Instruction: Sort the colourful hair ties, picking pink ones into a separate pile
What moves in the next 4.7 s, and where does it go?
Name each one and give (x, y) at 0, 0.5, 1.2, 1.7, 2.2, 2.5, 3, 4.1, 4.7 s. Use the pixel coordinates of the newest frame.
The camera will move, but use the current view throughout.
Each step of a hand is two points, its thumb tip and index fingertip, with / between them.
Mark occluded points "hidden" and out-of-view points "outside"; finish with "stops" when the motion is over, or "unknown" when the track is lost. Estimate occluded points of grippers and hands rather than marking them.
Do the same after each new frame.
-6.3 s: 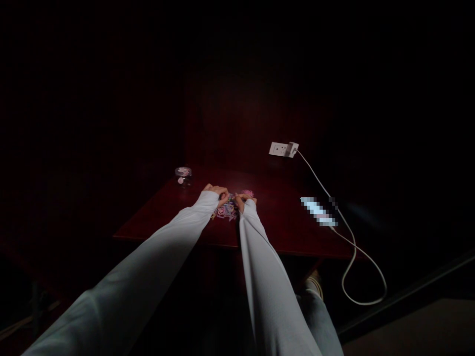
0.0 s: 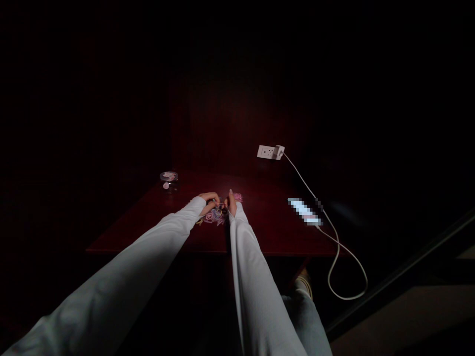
small bunch of pink hair ties: hidden hidden hidden (224, 192) (230, 201) (230, 202) (231, 200) (230, 198) (220, 194)
left hand: (216, 202)/(216, 207) (215, 207)/(218, 207) (213, 186)/(209, 200) (211, 181)/(213, 193) unknown

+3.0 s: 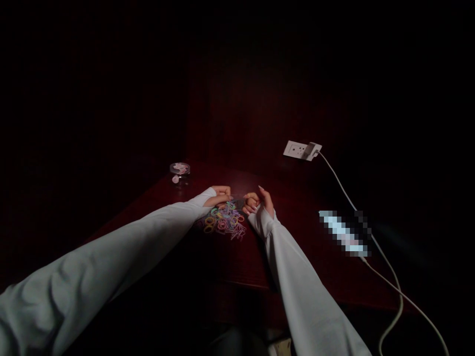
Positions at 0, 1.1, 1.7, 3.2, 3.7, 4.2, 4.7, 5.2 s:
small bunch of pink hair ties: (249, 207) (249, 204) (236, 198) (254, 201) stops
left hand: (238, 197)/(224, 199) (238, 189)/(219, 197) (239, 193)/(231, 197) (219, 177)/(218, 181) (221, 190)/(223, 190) (215, 225)/(227, 197) (219, 208)/(223, 199) (216, 219)/(225, 204)
right hand: (257, 180)/(251, 199) (251, 183)/(248, 197) (238, 193)/(238, 198) (266, 195)/(268, 204) (269, 194)/(266, 196) (242, 203)/(238, 199) (240, 207)/(235, 206) (235, 213)/(232, 208)

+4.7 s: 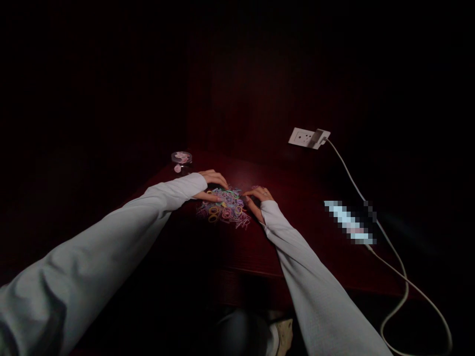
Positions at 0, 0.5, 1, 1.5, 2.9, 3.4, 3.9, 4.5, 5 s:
left hand: (223, 198)/(227, 189) (220, 209)/(229, 194) (228, 193)/(232, 185) (229, 185)/(233, 186) (230, 186)/(235, 184) (230, 187)/(235, 185) (221, 178)/(231, 180) (229, 199)/(230, 194) (224, 198)/(230, 195)
right hand: (245, 197)/(240, 196) (239, 203)/(236, 198) (240, 202)/(237, 198) (240, 201)/(237, 193) (236, 203)/(235, 201) (237, 203)/(237, 198) stops

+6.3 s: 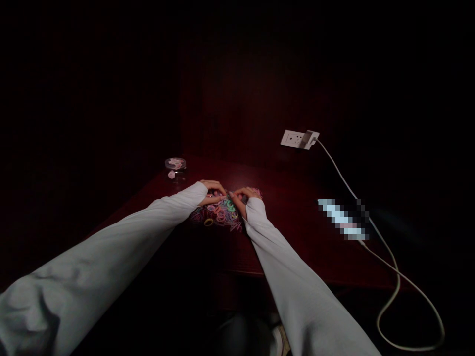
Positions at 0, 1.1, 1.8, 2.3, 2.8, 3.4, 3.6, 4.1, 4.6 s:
pink hair tie: (227, 194) (235, 191) stops
left hand: (224, 197)/(226, 198) (228, 190)/(227, 193) stops
right hand: (227, 192)/(230, 198) (237, 184)/(235, 197) (233, 188)/(234, 197) (235, 186)/(236, 197) (234, 187)/(236, 198) (236, 187)/(238, 197) (240, 185)/(242, 196) (235, 187)/(237, 197) (240, 184)/(237, 193)

